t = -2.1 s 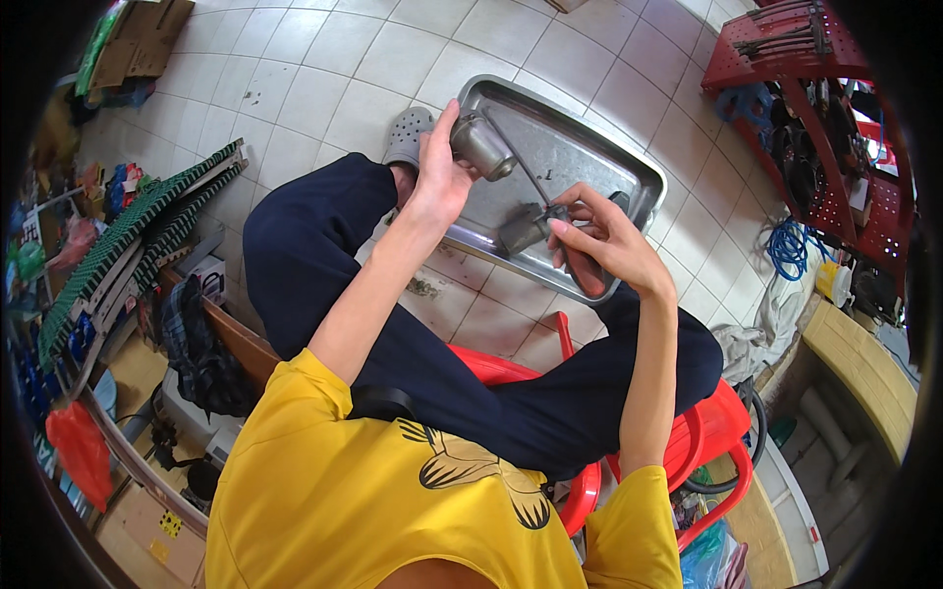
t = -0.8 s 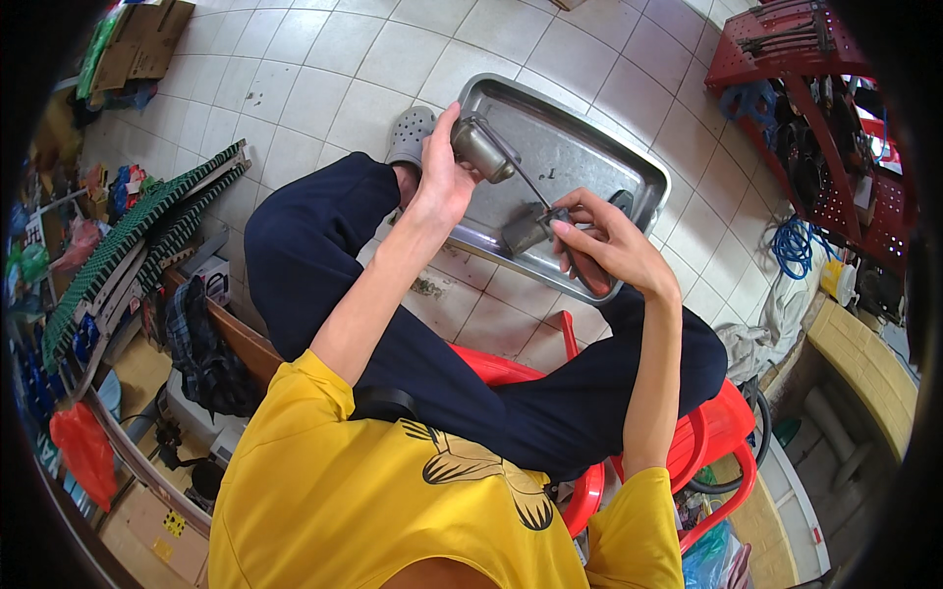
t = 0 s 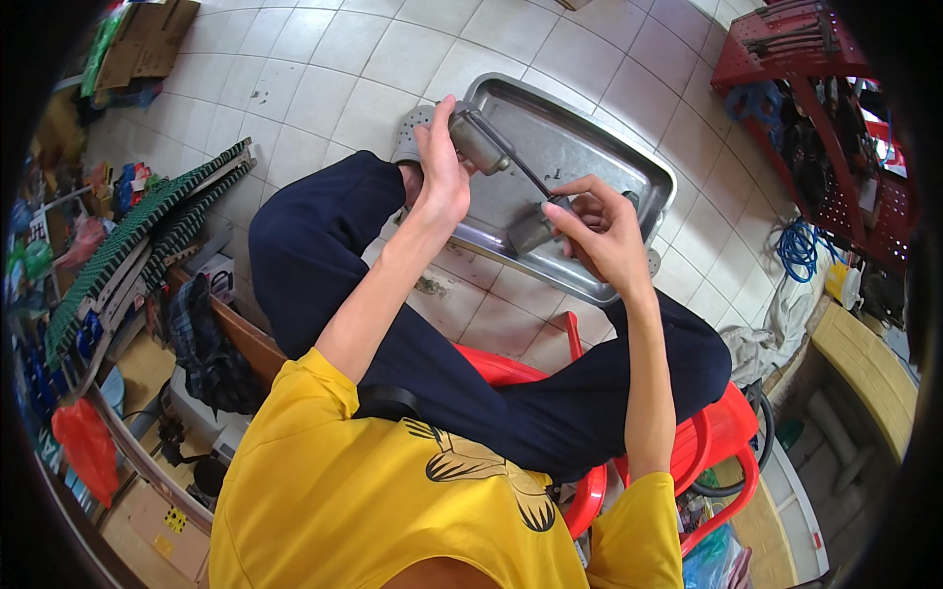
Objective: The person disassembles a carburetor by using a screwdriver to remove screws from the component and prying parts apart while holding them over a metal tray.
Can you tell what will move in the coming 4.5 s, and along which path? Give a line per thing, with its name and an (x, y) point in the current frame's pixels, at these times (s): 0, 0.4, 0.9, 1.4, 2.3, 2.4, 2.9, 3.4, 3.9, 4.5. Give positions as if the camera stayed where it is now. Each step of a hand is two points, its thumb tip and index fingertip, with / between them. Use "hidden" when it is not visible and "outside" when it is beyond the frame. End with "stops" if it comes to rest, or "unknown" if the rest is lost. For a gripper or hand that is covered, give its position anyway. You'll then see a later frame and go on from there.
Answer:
cylindrical metal motor-like component: (476, 140) (473, 138) (466, 131) (460, 131) (453, 137) (451, 138) (458, 142) (462, 132) stops
left hand: (447, 100)/(451, 115) (437, 100)/(453, 114) (434, 92)/(433, 107) (419, 99)/(433, 110) (412, 103)/(444, 110) (412, 104)/(444, 110) (421, 108)/(454, 112) (423, 107)/(458, 103) (422, 98)/(462, 103) (432, 104)/(462, 109)
right hand: (547, 208)/(551, 196) (535, 218)/(547, 200) (531, 215)/(548, 199) (545, 196)/(562, 179) (541, 202)/(560, 205) (541, 201)/(559, 219) (539, 215)/(554, 213) (549, 199)/(543, 217) (538, 211)/(548, 203) (533, 220)/(542, 199)

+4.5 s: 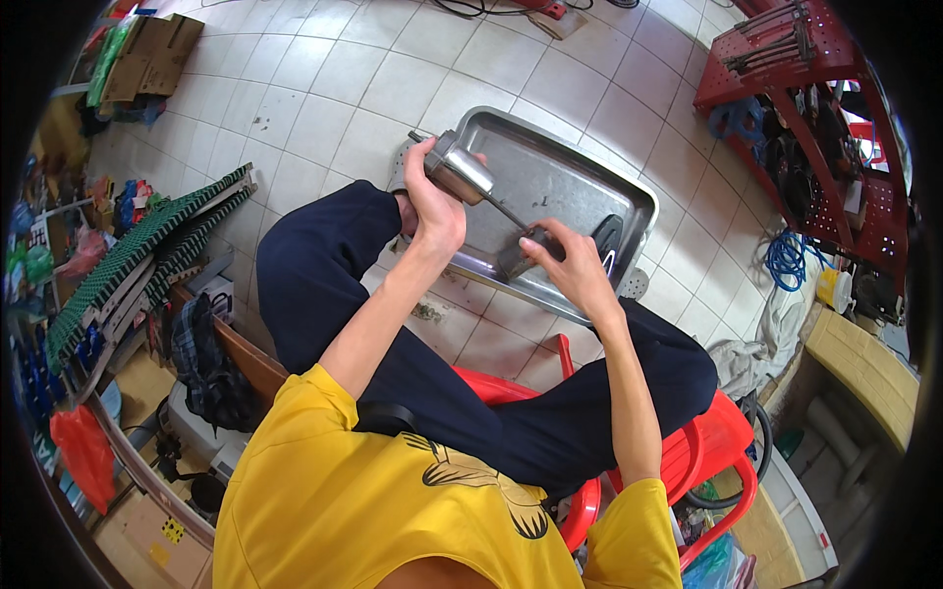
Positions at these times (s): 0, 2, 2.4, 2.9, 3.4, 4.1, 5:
right hand: (522, 246)/(531, 226) (542, 247)/(553, 227) (536, 239)/(541, 223) (530, 247)/(543, 229) (550, 225)/(549, 248) (524, 241)/(556, 226) (527, 238)/(527, 231)

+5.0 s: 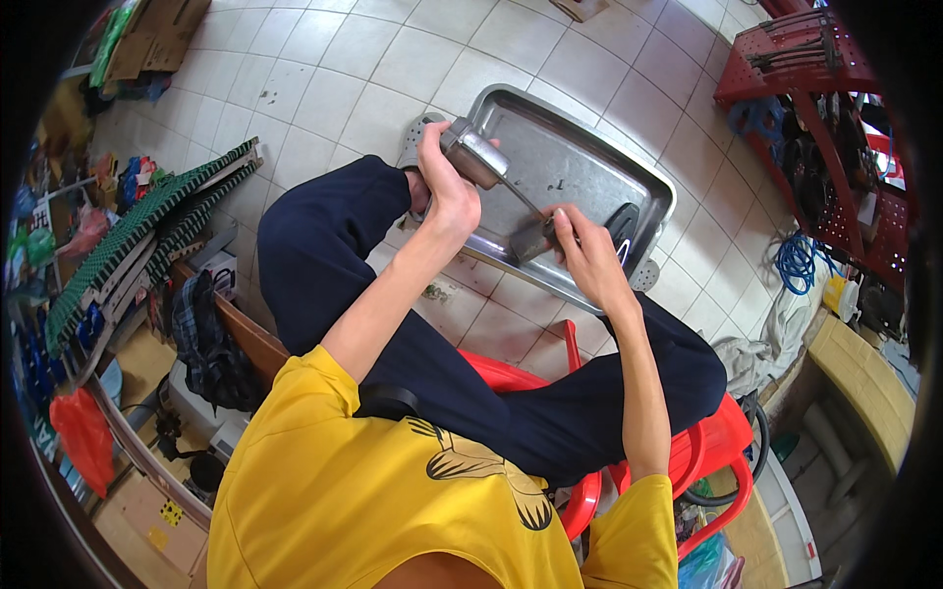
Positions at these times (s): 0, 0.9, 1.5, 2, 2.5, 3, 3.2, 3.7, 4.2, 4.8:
cylindrical metal motor-like component: (474, 155) (476, 154) (472, 154) (476, 159) (472, 158) (472, 160) (472, 159) (460, 160) (454, 156) (464, 160)
left hand: (440, 121)/(462, 127) (442, 121)/(463, 126) (440, 121)/(462, 128) (447, 124)/(467, 131) (442, 124)/(464, 131) (442, 125)/(464, 132) (441, 124)/(463, 132) (431, 127)/(456, 131) (420, 126)/(446, 128) (432, 127)/(457, 129)
right hand: (543, 221)/(543, 214) (546, 222)/(560, 202) (545, 230)/(560, 203) (549, 227)/(566, 230) (546, 230)/(565, 213) (554, 219)/(554, 228) (547, 224)/(550, 249) (548, 229)/(562, 214) (560, 207)/(558, 219) (571, 204)/(564, 225)

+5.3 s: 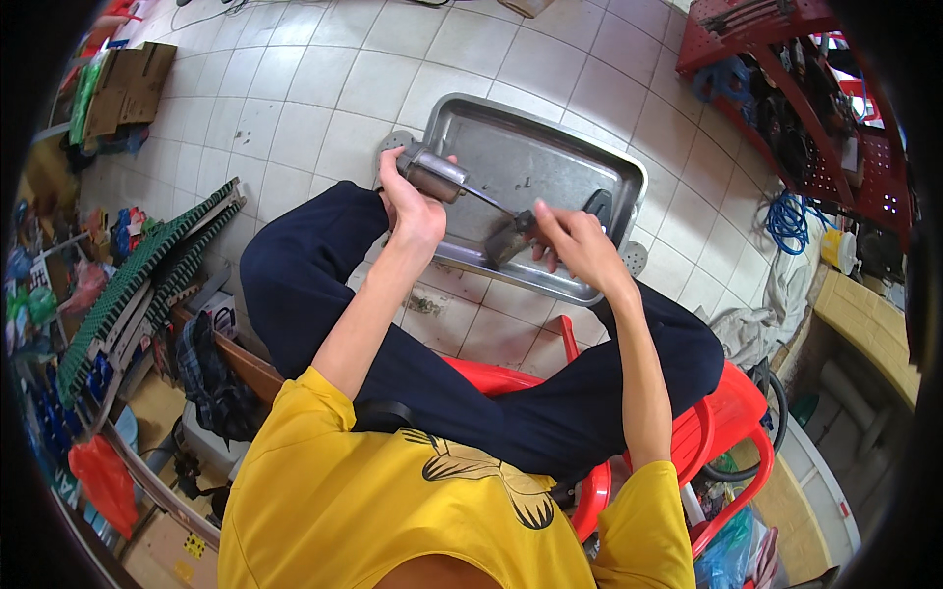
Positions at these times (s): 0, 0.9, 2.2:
right hand: (525, 215)/(534, 238) (522, 217)/(538, 218) (519, 225)/(528, 227)

